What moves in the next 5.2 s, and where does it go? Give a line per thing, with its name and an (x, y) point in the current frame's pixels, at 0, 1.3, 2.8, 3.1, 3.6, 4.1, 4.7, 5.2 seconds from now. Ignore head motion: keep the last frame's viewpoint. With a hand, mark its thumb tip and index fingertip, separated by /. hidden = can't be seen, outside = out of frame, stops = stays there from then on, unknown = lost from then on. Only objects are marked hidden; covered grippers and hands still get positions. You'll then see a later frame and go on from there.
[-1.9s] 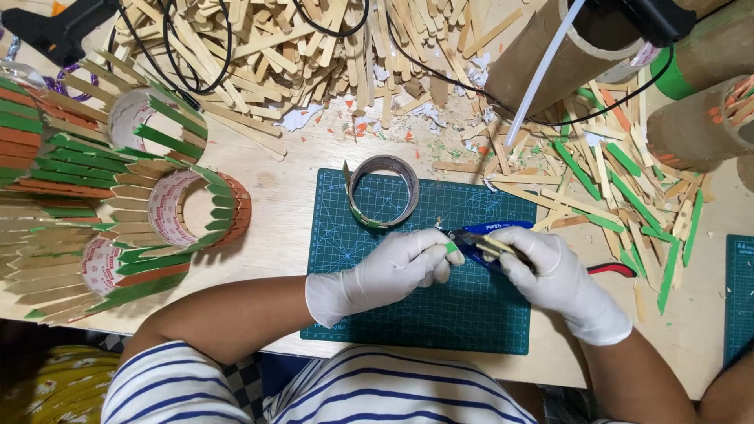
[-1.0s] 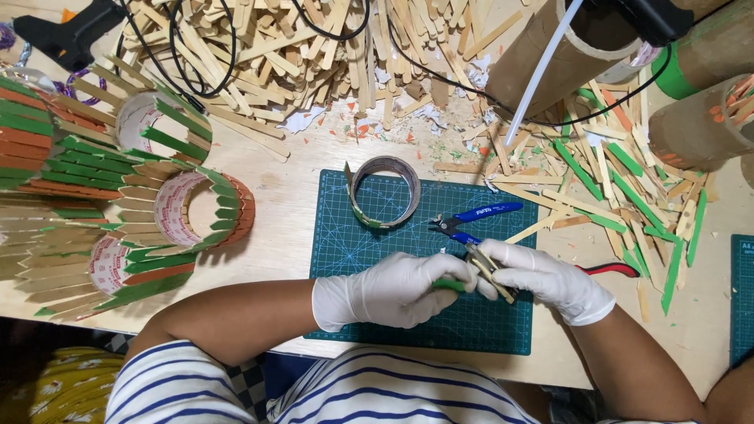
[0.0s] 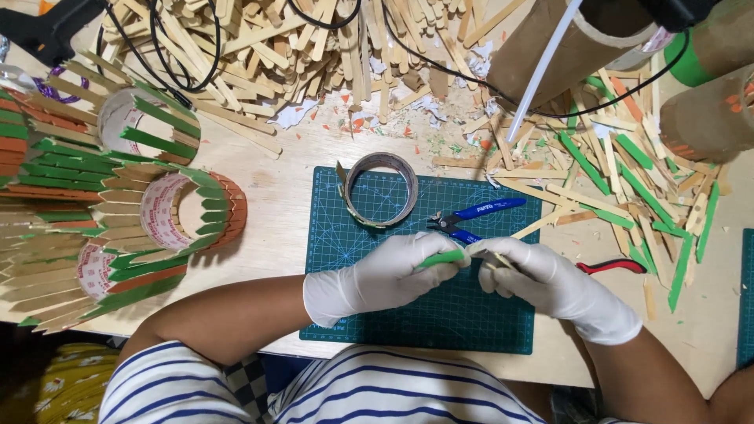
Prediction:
green craft stick: (441, 258) (456, 253) (458, 255) (457, 252) (457, 253) (462, 272) (462, 270) (466, 307)
yellowish utility knife: (497, 258) (491, 265) hidden (482, 260) (486, 262) (490, 276) (488, 278) (492, 306)
left hand: (454, 261)/(465, 261) (452, 259)/(471, 240) (453, 266)/(468, 243) (450, 260)/(471, 234) (452, 254)/(466, 251) (452, 273)/(444, 301) (456, 272)/(462, 294) (453, 305)/(470, 316)
right hand: (497, 272)/(468, 252) (496, 269)/(463, 256) (486, 273)/(466, 254) (483, 270)/(467, 246) (488, 269)/(471, 259) (493, 270)/(474, 272) (486, 285)/(463, 303) (485, 306)/(485, 318)

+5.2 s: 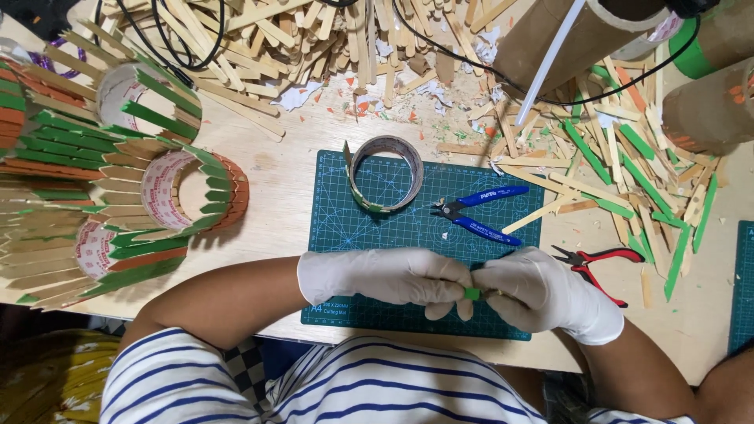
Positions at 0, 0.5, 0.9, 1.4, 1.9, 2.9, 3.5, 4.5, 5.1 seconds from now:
green craft stick: (469, 293) (468, 297) (466, 288) (466, 278) (458, 244) (461, 249) (465, 251) (465, 265) (469, 272)
yellowish utility knife: (495, 293) (496, 297) hidden hidden hidden (494, 259) (491, 259) (485, 273) (487, 281)
left hand: (456, 292)/(472, 303) (454, 295)/(476, 306) (453, 287)/(474, 293) (460, 278)/(465, 302) (450, 246)/(464, 266) (456, 250)/(462, 274) (459, 252)/(468, 279) (465, 270)/(471, 288) (459, 281)/(462, 301)
right hand: (488, 293)/(487, 305) (488, 301)/(478, 309) (496, 284)/(477, 281) (539, 310)/(547, 330) (513, 269)/(490, 287) (489, 261)/(467, 245) (488, 262)/(470, 241) (479, 269)/(462, 263) (478, 276)/(460, 278)

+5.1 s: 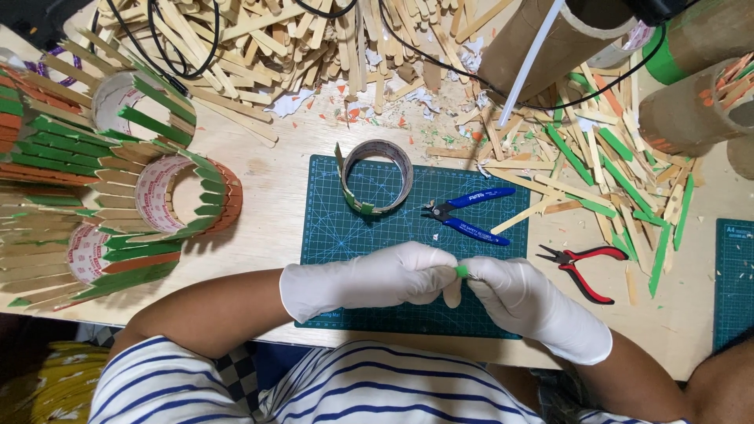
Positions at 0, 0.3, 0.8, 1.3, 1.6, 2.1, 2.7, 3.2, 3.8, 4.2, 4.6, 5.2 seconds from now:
green craft stick: (459, 271) (459, 270) (462, 277) (462, 281) (461, 280) (461, 282) (450, 262) (452, 266) (455, 275) (454, 275) (452, 282) (456, 287)
left hand: (450, 279)/(453, 299) (455, 281)/(455, 301) (461, 279)/(467, 301) (458, 281)/(454, 315) (459, 281)/(456, 317) (459, 283)/(453, 318) (442, 268)/(458, 282) (443, 268)/(446, 293) (445, 278)/(420, 300) (447, 277)/(421, 299) (450, 282)/(439, 311) (449, 287)/(442, 316)
right hand: (469, 274)/(451, 277) (470, 272)/(461, 281) (470, 277)/(459, 282) (472, 283)/(461, 288) (472, 282)/(462, 289) (466, 284)/(462, 292) (523, 273)/(505, 274) (475, 263)/(458, 265) (468, 266)/(456, 276) (468, 269)/(456, 276) (469, 282)/(459, 283) (465, 296)/(451, 295)

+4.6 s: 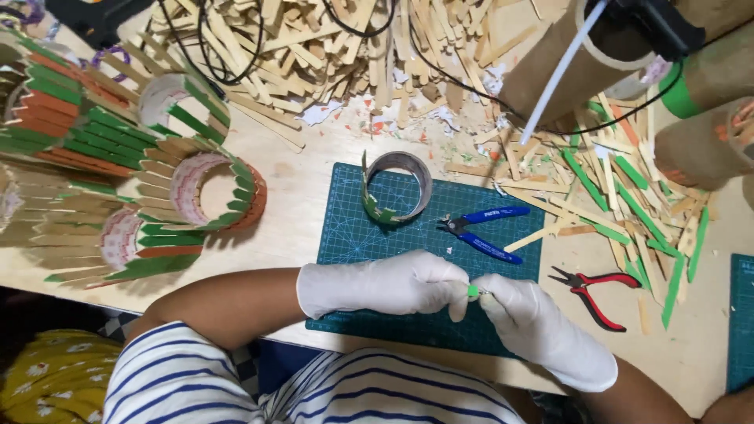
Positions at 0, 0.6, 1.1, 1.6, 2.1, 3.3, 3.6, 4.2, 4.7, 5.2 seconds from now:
left hand: (469, 289)/(455, 319) (466, 296)/(456, 325) (468, 298)/(455, 327) (468, 292)/(460, 317) (469, 291)/(444, 311) (477, 295)/(467, 331) (475, 297)/(467, 327) (478, 299)/(470, 333) (472, 295)/(465, 332) (472, 297)/(466, 329)

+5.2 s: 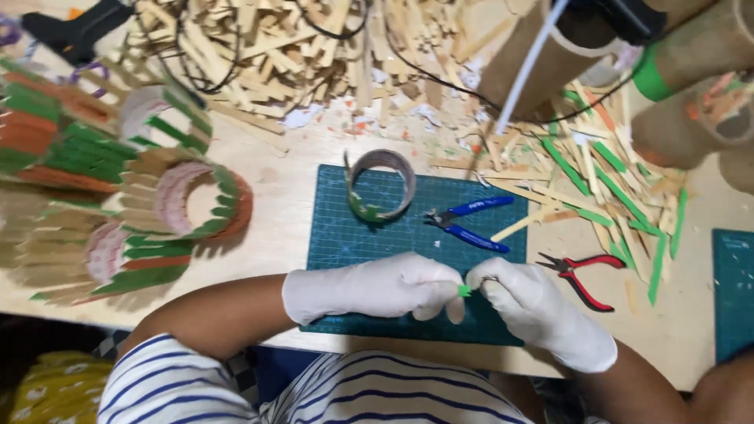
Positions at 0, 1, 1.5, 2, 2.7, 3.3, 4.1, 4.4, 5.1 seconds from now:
green craft stick: (462, 290) (462, 293) (459, 296) (460, 299) (454, 260) (460, 285) (433, 266) (424, 260) (424, 260)
yellowish utility knife: hidden hidden hidden hidden hidden hidden (551, 343) (572, 372) (611, 353)
left hand: (459, 289)/(456, 321) (459, 293)/(423, 310) (450, 292)/(440, 318) (450, 294)/(450, 319) (448, 261)/(455, 285) (449, 290)/(450, 307) (433, 279)/(448, 238) (439, 315)/(463, 295) (414, 331)/(430, 320)
right hand: (483, 283)/(475, 284) (471, 287)/(473, 305) (468, 298)/(466, 302) (464, 302)/(458, 311) (487, 277)/(466, 267) (505, 326)/(476, 319) (614, 412)/(587, 384) outside/(539, 400) (522, 314)/(515, 299)

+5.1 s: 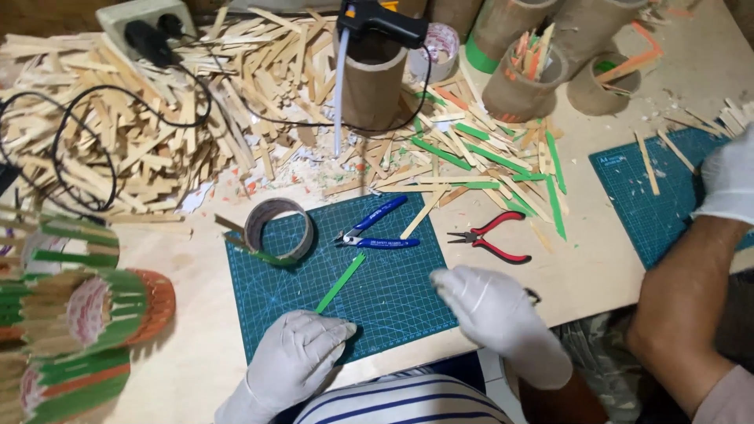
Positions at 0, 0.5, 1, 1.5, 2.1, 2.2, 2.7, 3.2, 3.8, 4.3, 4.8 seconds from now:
yellowish utility knife: (527, 294) (549, 224) (569, 163) (567, 174) (578, 156) (576, 155) (528, 169) (527, 168) (502, 161) (463, 155) (450, 159)
left hand: (342, 346)/(356, 330) (335, 343)/(348, 332) (336, 342)/(349, 328) (338, 339)/(351, 328) (335, 333)/(346, 320) (334, 331)/(346, 319) (337, 334)/(349, 322) (336, 335)/(349, 324) (332, 340)/(344, 330) (311, 369)/(330, 362) (350, 321)/(367, 321)
right hand: (444, 291)/(436, 281) (533, 165)/(531, 160) (556, 167)/(555, 166) (552, 186)/(554, 180) (557, 166)/(555, 157) (558, 160)/(556, 154) (517, 173)/(506, 161) (511, 172)/(510, 163) (457, 165)/(463, 147) (450, 164)/(458, 159) (452, 170)/(446, 157)

